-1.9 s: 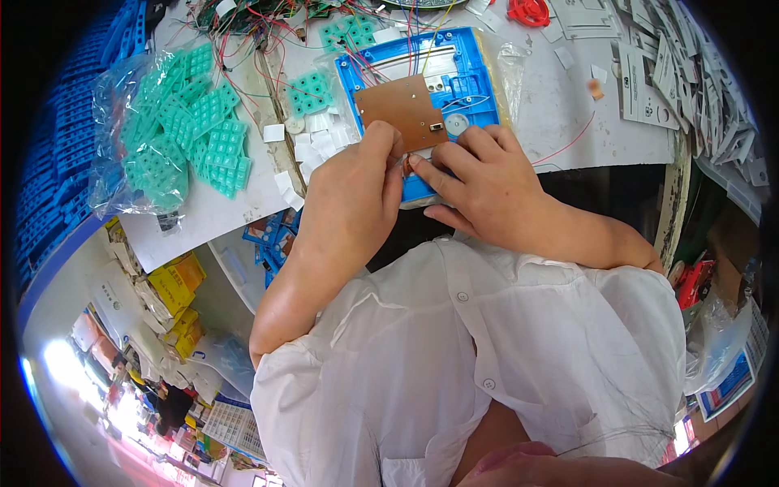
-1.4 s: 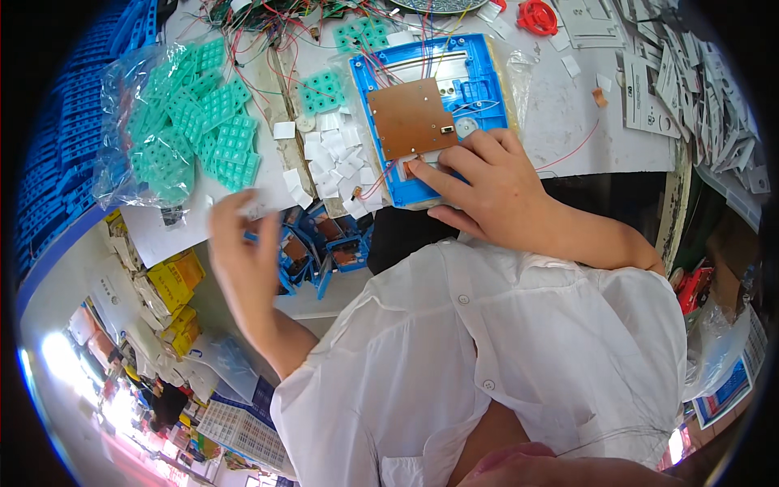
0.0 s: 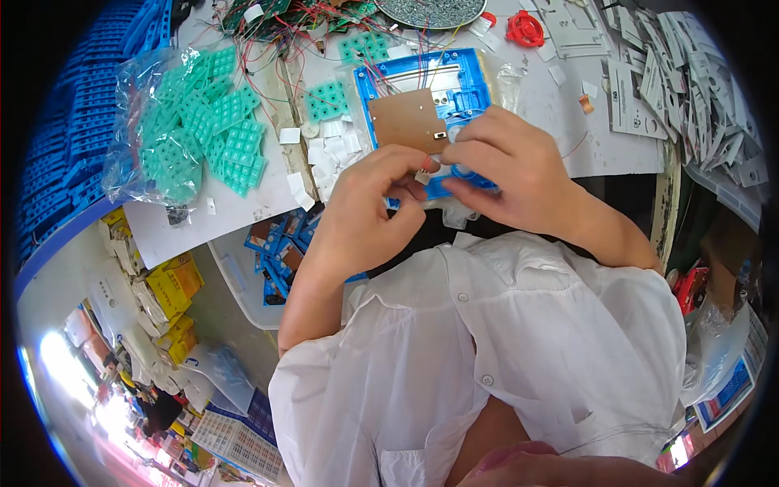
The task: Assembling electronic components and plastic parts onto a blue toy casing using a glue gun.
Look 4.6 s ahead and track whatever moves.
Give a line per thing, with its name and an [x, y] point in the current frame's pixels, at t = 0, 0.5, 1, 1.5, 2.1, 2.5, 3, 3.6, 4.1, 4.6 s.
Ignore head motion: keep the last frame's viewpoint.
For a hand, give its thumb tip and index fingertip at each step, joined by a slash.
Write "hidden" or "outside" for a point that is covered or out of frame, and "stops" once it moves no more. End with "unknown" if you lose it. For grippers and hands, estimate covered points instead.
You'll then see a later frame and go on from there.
red wires with small switch: [428, 168] [463, 170] [477, 190] [469, 184] [494, 182] [491, 182] [487, 181] [487, 181] [503, 179] [499, 179]
left hand: [411, 197]/[432, 168] [444, 203]/[448, 190] [457, 198]/[469, 182] [452, 201]/[462, 191] [453, 207]/[487, 185] [453, 211]/[487, 185] [446, 189]/[467, 169] [449, 197]/[464, 183] [470, 211]/[493, 185] [467, 211]/[489, 187]
right hand: [451, 185]/[445, 166] [476, 178]/[469, 166] [497, 200]/[496, 194] [494, 193]/[494, 188] [503, 185]/[508, 178] [505, 183]/[504, 172] [428, 86]/[452, 76] [422, 83]/[447, 69] [507, 187]/[517, 175] [503, 185]/[516, 174]

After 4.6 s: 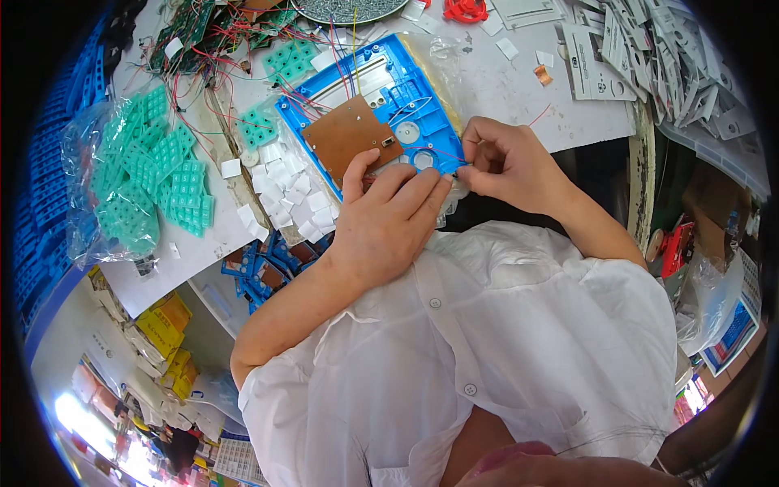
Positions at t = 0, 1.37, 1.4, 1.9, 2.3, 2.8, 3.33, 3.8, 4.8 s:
blue toy casing with brown circuit board: [372, 118] [371, 141] stops
red wires with small switch: [455, 173] [418, 180] stops
purple and yellow wires with small switch: [351, 71] hidden hidden hidden [325, 104] [336, 133] [334, 128] [318, 121] [335, 107]
left hand: [427, 211]/[445, 183] [380, 189]/[378, 162] [380, 189]/[378, 162] [376, 180]/[372, 153] [370, 180]/[352, 140] [362, 187]/[370, 137] [340, 167]/[338, 164] [290, 84]/[273, 119] [355, 96]/[345, 92]
right hand: [461, 177]/[474, 163] [323, 75]/[361, 66] [329, 75]/[358, 68] [356, 89]/[367, 67] [327, 104]/[325, 79] [370, 157]/[365, 150] [338, 72]/[324, 61] [366, 81]/[360, 73] [391, 95]/[382, 89]

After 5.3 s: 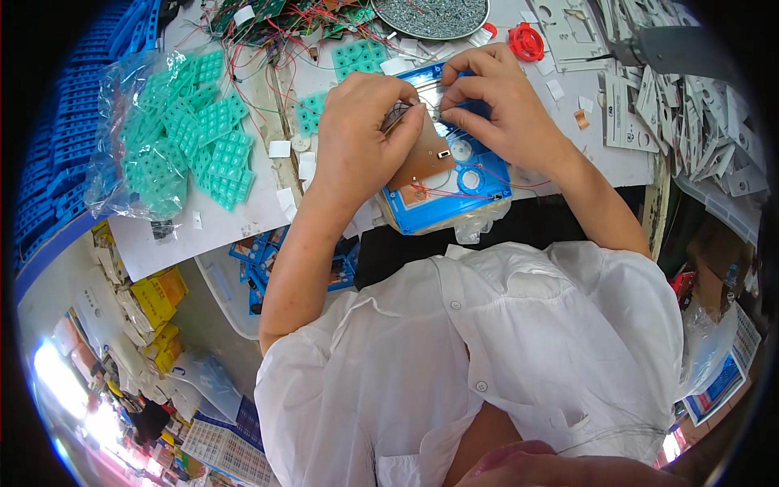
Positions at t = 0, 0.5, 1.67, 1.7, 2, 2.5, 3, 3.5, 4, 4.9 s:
left hand: [416, 110]/[412, 99] [414, 115]/[415, 100] [414, 125]/[416, 111] [414, 125]/[416, 112] [413, 129]/[413, 115] [416, 133]/[417, 120] [417, 143]/[419, 135] [420, 141]/[425, 131] [418, 139]/[419, 131] [420, 109]/[418, 101]
right hand: [454, 114]/[453, 106] [452, 97]/[449, 83] [447, 110]/[447, 101] [447, 112]/[447, 104] [452, 139]/[451, 133] [459, 136]/[457, 129] [461, 126]/[458, 119] [454, 117]/[455, 109] [456, 116]/[454, 108] [502, 127]/[486, 111]

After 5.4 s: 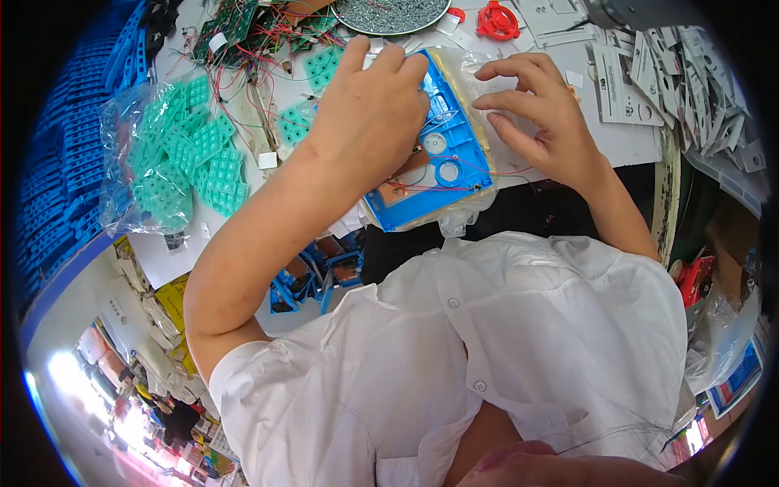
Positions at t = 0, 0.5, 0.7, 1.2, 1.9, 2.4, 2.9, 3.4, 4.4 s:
purple and yellow wires with small switch: hidden hidden hidden hidden hidden [352, 115] [353, 114] [369, 112] [385, 122]
left hand: [404, 119]/[406, 107] [388, 105]/[379, 90] [392, 100]/[381, 104] [391, 102]/[385, 101] [385, 156]/[385, 130] [326, 96]/[318, 95] [365, 110]/[350, 103] [366, 123]/[363, 116] [379, 133]/[375, 124]
right hand: [497, 119]/[484, 108] [482, 125]/[469, 113] [445, 129]/[427, 114] [428, 132]/[413, 112] [442, 145]/[412, 112] [450, 128]/[422, 108] [371, 105]/[369, 94] [408, 122]/[385, 98] [441, 147]/[385, 106]

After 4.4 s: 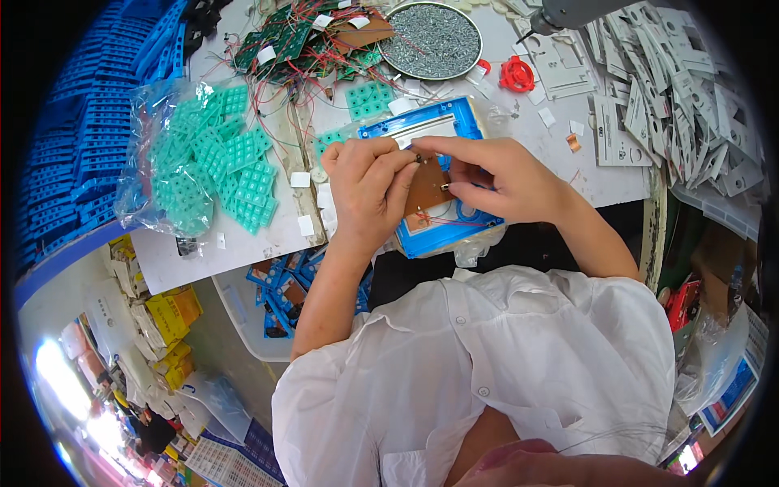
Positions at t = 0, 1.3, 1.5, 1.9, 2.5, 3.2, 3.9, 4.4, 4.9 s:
black plastic part: hidden hidden outside outside [460, 188] [451, 189] [448, 196] stops
purple and yellow wires with small switch: [419, 157] hidden hidden hidden [404, 161] [392, 161] [382, 155] [379, 136] [380, 134]
left hand: [412, 166]/[411, 157] [412, 192]/[412, 183] [416, 194]/[417, 184] [414, 182]/[415, 173] [399, 170]/[400, 161] [397, 178]/[397, 169] [393, 180]/[394, 172] [390, 175]/[384, 170] [393, 173]/[386, 167]
right hand: [465, 184]/[421, 142] outside outside outside [494, 200]/[482, 183] [462, 204]/[451, 162] [451, 205]/[438, 163] [445, 203]/[429, 162] [442, 206]/[416, 167]

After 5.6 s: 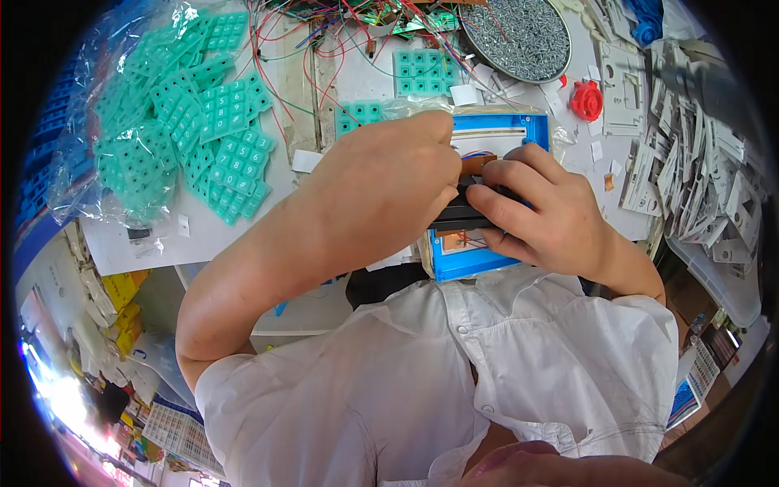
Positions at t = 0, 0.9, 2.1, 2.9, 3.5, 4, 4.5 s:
black plastic part: [467, 207] [463, 207] [455, 190] [480, 183] [456, 190] [464, 191] [472, 199]
grey electric screwdriver: [712, 94] hidden hidden [686, 391] [658, 332] [621, 355] [579, 358]
purple and yellow wires with small switch: [475, 156] [474, 155] [447, 153] stops
left hand: [441, 187]/[432, 183] [451, 179]/[431, 176] [535, 12]/[517, 2] [476, 223]/[484, 217] [444, 230]/[440, 191] [446, 234]/[444, 193] [456, 239]/[451, 203]

